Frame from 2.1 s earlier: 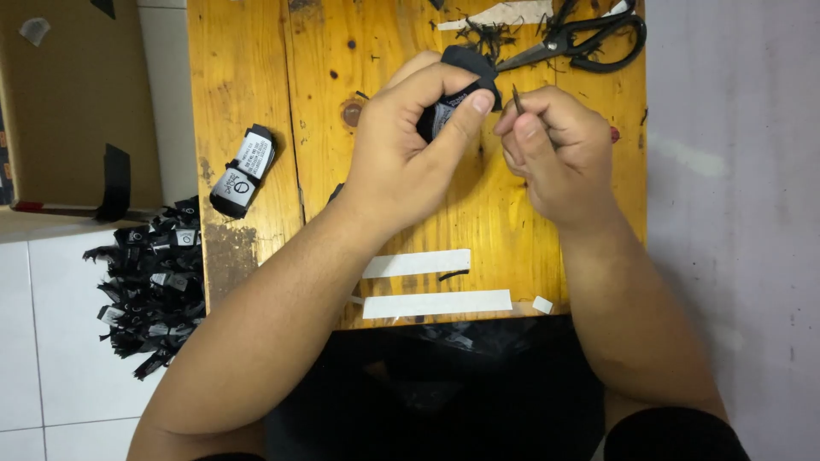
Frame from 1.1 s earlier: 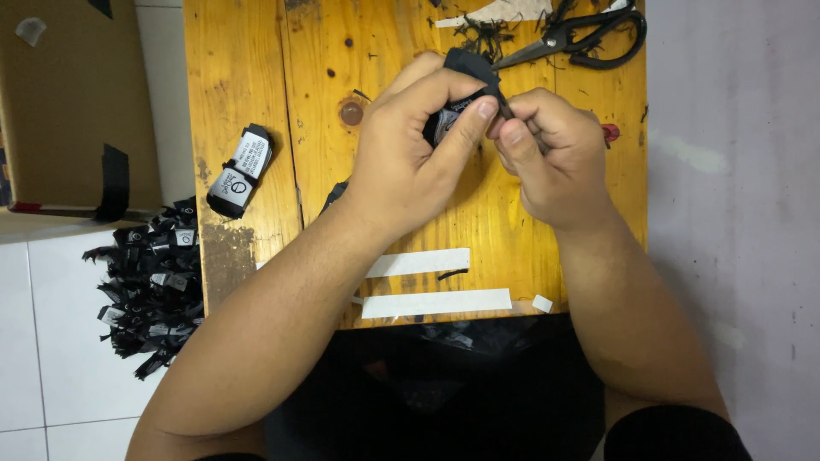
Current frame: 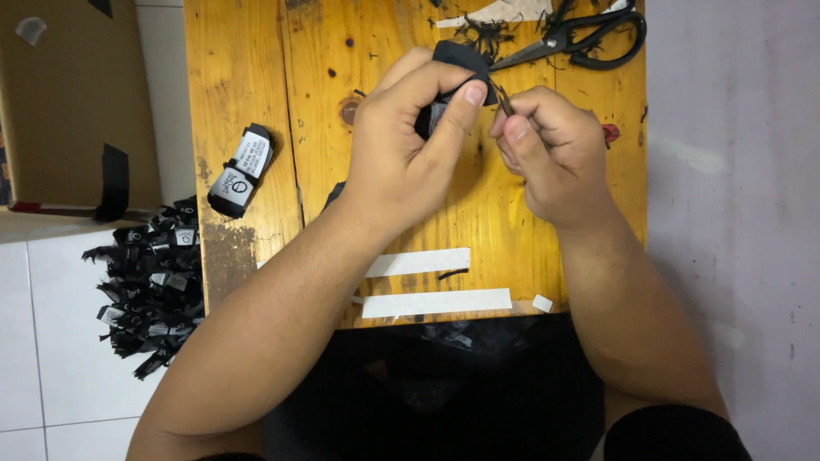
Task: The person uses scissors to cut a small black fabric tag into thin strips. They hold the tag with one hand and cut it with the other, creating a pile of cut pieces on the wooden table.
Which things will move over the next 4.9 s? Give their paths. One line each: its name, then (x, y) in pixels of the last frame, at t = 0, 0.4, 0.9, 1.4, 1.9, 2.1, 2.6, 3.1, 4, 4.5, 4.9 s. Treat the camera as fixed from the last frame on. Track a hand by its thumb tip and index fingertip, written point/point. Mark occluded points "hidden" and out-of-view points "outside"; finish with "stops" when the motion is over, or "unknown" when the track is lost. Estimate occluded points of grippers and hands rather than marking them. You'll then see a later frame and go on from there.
bundle of black fabric tags: (454, 88) (469, 97) (474, 102) (475, 102) (475, 102) (474, 102) (470, 99) (474, 105) (468, 102) (473, 104) (466, 97)
small thread snips: (507, 108) (510, 113) (511, 112) (511, 113) (510, 114) (509, 114) (526, 107) (514, 118) (509, 118) (509, 121) (537, 118)
left hand: (476, 86)/(481, 106) (491, 104)/(500, 115) (497, 109)/(502, 116) (497, 111)/(504, 116) (497, 110)/(504, 119) (496, 110)/(502, 120) (492, 105)/(498, 111) (497, 113)/(503, 119) (490, 109)/(495, 125) (493, 115)/(500, 128) (484, 100)/(499, 101)
right hand: (513, 124)/(496, 136) (513, 126)/(498, 137) (513, 126)/(503, 143) (515, 129)/(504, 146) (513, 129)/(503, 145) (510, 129)/(508, 149) (528, 116)/(511, 139) (519, 132)/(503, 146) (517, 128)/(499, 146) (517, 129)/(501, 149) (550, 121)/(515, 136)

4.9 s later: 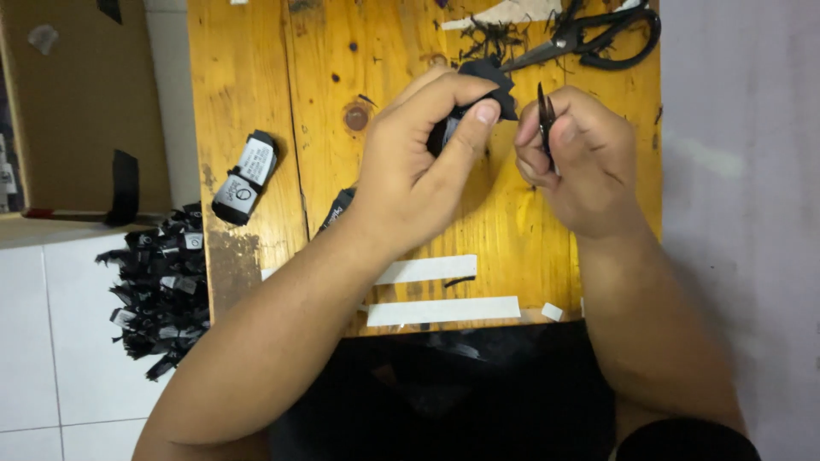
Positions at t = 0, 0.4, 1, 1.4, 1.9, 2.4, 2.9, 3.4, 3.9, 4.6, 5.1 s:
bundle of black fabric tags: (471, 104) (474, 114) (478, 120) stops
small thread snips: (546, 124) (536, 121) (526, 124) (521, 126) (519, 126) (518, 124) (525, 117) (520, 126) (519, 124) (517, 125) (556, 110)
left hand: (490, 107)/(506, 107) (495, 116)/(509, 114) (501, 121)/(509, 128) (498, 121)/(507, 128) (495, 116)/(502, 127) (499, 116)/(503, 125) (497, 117)/(507, 124) (500, 121)/(511, 126) (500, 122)/(509, 128) (497, 122)/(507, 133) (501, 122)/(509, 121)
right hand: (560, 127)/(524, 141) (548, 129)/(517, 145) (540, 134)/(509, 155) (533, 136)/(506, 155) (528, 133)/(508, 155) (524, 134)/(505, 154) (536, 128)/(512, 148) (530, 132)/(513, 153) (524, 133)/(511, 155) (525, 131)/(515, 156) (559, 102)/(530, 123)

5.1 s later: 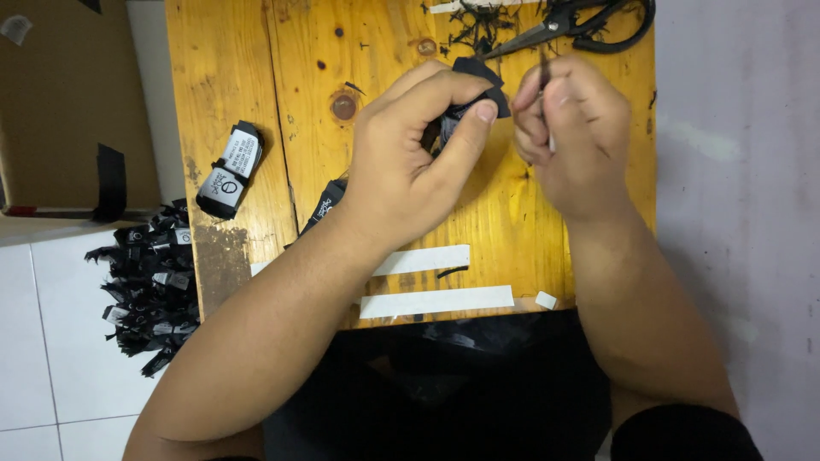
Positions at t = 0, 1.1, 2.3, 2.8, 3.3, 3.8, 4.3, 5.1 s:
bundle of black fabric tags: (465, 104) (475, 110) (442, 96) (447, 97) (450, 97) (448, 96) (450, 97) (465, 111)
small thread snips: (546, 92) (567, 107) (520, 98) (510, 105) (507, 104) (506, 102) (530, 92) (568, 106)
left hand: (487, 105)/(497, 104) (477, 159)/(473, 158) (475, 88)/(480, 86) (484, 95)/(493, 106) (485, 92)/(491, 108) (487, 94)/(492, 110) (485, 95)/(486, 102) (467, 131)/(481, 78)
right hand: (549, 84)/(520, 107) (516, 109)/(526, 116) (527, 111)/(496, 113) (519, 121)/(497, 123) (515, 122)/(492, 123) (509, 122)/(492, 128) (536, 102)/(508, 117) (516, 108)/(539, 95)

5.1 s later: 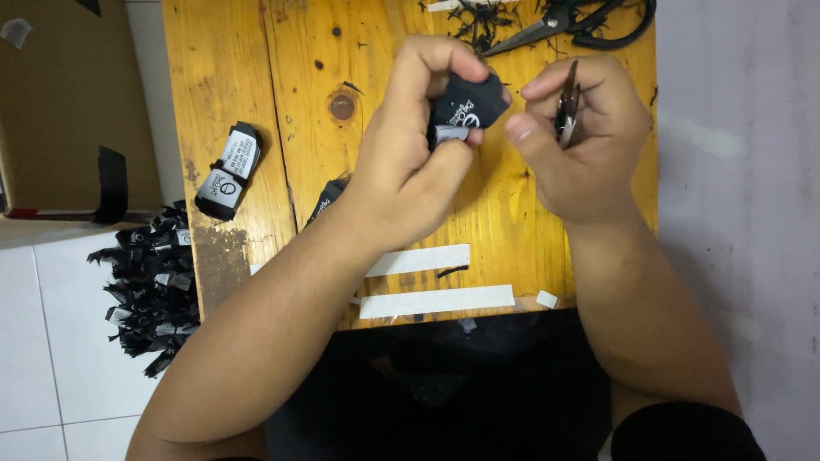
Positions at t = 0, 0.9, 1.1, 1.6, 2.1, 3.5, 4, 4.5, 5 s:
bundle of black fabric tags: (464, 111) (469, 106) (470, 106) (465, 105) (459, 106) (470, 102) (467, 107) (450, 101) (457, 107)
small thread snips: (568, 105) (551, 111) (554, 111) (546, 142) (572, 131) (549, 124) (564, 99) (571, 106) (570, 107)
left hand: (466, 131)/(479, 78) (464, 126)/(466, 88) (465, 127)/(470, 90) (462, 130)/(479, 84) (457, 128)/(454, 74) (469, 125)/(465, 86) (489, 106)/(497, 91) (469, 91)/(463, 95) (482, 99)/(481, 95)
right hand: (515, 108)/(538, 94) (496, 110)/(515, 109) (493, 110)/(521, 106) (486, 134)/(511, 134) (531, 117)/(531, 113) (486, 109)/(509, 106) (511, 99)/(521, 94) (512, 107)/(505, 101) (514, 106)/(511, 103)

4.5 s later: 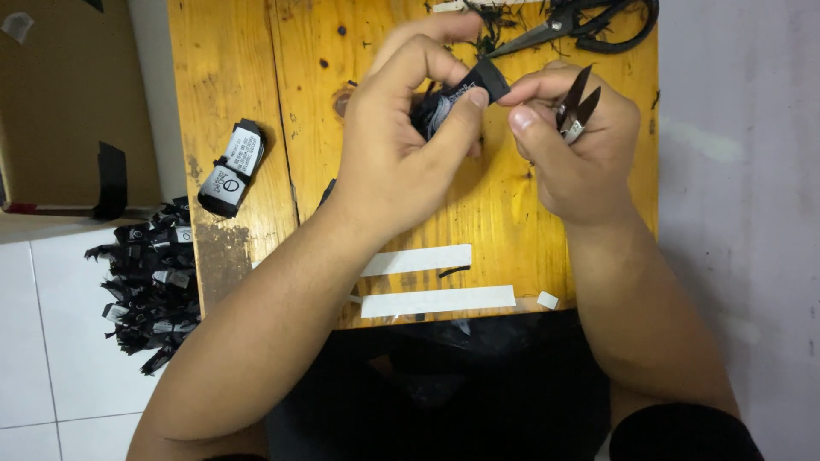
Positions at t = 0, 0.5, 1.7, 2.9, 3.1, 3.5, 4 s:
small thread snips: (575, 108) (575, 108) (512, 131) (506, 111) stops
left hand: (476, 91)/(470, 94) (488, 98)/(488, 94) (487, 98)/(482, 108) stops
right hand: (517, 108)/(510, 102) (519, 106)/(516, 103) (524, 118)/(496, 145) stops

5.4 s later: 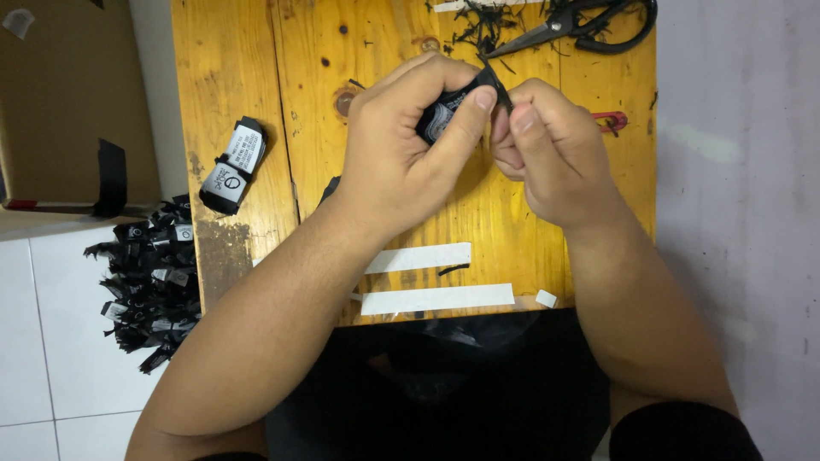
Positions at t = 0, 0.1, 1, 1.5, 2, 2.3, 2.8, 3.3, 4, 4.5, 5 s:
bundle of black fabric tags: (455, 105) (452, 105) (463, 110) (468, 114) stops
left hand: (488, 93)/(486, 108) (484, 90)/(486, 105) (490, 97)/(496, 109) (493, 102)/(500, 118) (495, 103)/(504, 114) (495, 102)/(500, 114) (496, 101)/(500, 114) (494, 99)/(496, 116) (490, 97)/(497, 121) (494, 101)/(503, 128) (496, 103)/(501, 131)

